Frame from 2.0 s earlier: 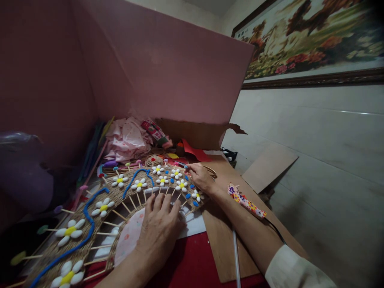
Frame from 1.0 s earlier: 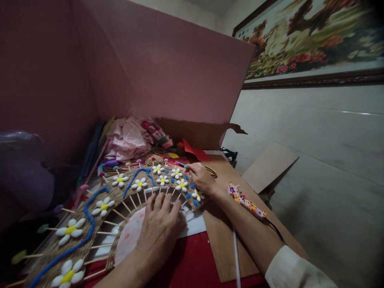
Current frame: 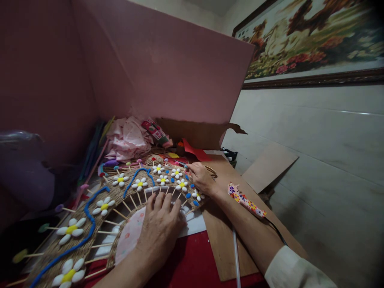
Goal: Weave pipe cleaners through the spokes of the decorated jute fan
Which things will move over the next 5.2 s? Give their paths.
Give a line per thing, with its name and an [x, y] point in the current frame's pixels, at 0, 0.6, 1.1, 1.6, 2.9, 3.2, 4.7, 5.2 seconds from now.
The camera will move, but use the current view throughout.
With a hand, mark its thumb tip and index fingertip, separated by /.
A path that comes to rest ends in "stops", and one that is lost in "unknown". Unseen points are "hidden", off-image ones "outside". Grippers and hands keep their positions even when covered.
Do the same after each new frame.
left hand: [179, 214]/[181, 202] [180, 214]/[181, 203] [180, 215]/[181, 202] [181, 215]/[181, 202] [175, 212]/[181, 217] [181, 216]/[178, 231] [141, 160]/[141, 157] [142, 156]/[143, 154]
right hand: [190, 170]/[185, 172] [191, 168]/[184, 167] [190, 169]/[184, 169] [192, 168]/[186, 167] [203, 169]/[202, 172] stops

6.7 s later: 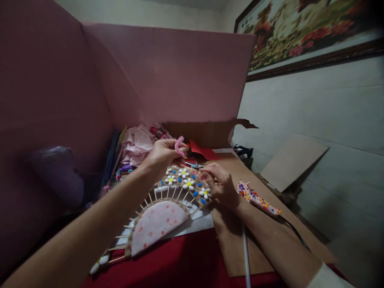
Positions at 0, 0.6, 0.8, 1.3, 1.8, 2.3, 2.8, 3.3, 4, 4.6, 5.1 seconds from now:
pink pipe cleaner: [178, 146] [217, 168] [214, 169] [202, 163] [215, 180] [216, 176] [211, 175] [212, 174] [209, 169] [211, 167] [216, 180]
left hand: [188, 150]/[186, 149] [204, 180]/[203, 182] [202, 184]/[198, 192] [193, 190]/[195, 193] [188, 188]/[191, 192] [192, 186]/[193, 187] [194, 189]/[193, 192] [190, 190]/[192, 193] [190, 189]/[192, 189] [193, 185]/[191, 189] [193, 185]/[191, 190]
right hand: [203, 175]/[199, 173] [204, 174]/[202, 175] [202, 174]/[201, 176] [193, 183]/[195, 186] [192, 187]/[191, 189] [194, 186]/[195, 189] [193, 188]/[196, 192] [191, 187]/[195, 193] [191, 183]/[193, 190] [192, 184]/[193, 188] [193, 188]/[192, 189]

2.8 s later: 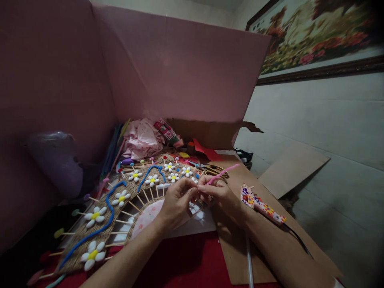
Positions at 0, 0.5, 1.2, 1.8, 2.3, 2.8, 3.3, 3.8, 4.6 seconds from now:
pink pipe cleaner: [219, 175] [220, 174] [216, 169] [220, 167] [224, 181] [227, 186] [226, 197] [228, 188] [227, 186]

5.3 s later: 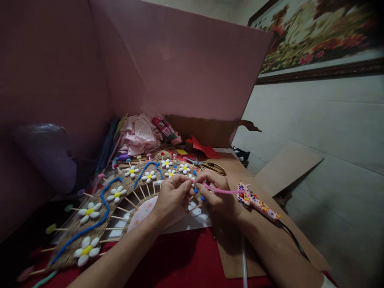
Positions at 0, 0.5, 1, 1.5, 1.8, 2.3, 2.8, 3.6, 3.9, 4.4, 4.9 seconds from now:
pink pipe cleaner: [220, 190] [218, 177] [219, 186] [214, 177] [214, 191] [216, 178] [215, 188] [210, 174] [200, 188] [206, 176] [204, 186]
left hand: [197, 180]/[194, 184] [200, 184]/[195, 190] [198, 179]/[196, 185] [202, 189]/[195, 195] [195, 180]/[190, 185] [200, 182]/[196, 190] [196, 179]/[191, 185] [198, 182]/[193, 188] [194, 178]/[190, 184] [200, 187]/[198, 193] [197, 180]/[192, 185]
right hand: [197, 185]/[197, 187] [198, 183]/[198, 184] [200, 184]/[198, 186] [198, 187]/[198, 189] [196, 190]/[192, 189] [198, 184]/[196, 186] [197, 190]/[195, 191] [199, 183]/[200, 184] [192, 193]/[191, 194] [200, 182]/[201, 184] [193, 190]/[192, 191]

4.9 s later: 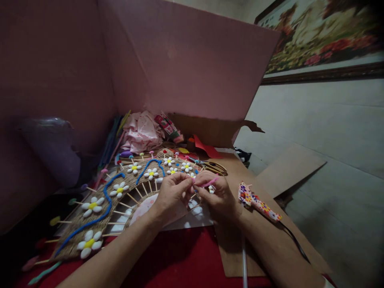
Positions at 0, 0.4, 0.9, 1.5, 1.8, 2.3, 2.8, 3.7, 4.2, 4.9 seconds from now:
pink pipe cleaner: [206, 184] [208, 174] [204, 180] [206, 179] [207, 176] [207, 176] [206, 183] [204, 178] [205, 181] [202, 183]
right hand: [195, 188]/[195, 189] [201, 180]/[200, 182] [198, 185]/[196, 188] [199, 183]/[197, 187] [200, 181]/[198, 183] [200, 180]/[199, 182] [196, 187]/[194, 188] [198, 181]/[196, 185] [198, 184]/[196, 185] [197, 186]/[196, 190]

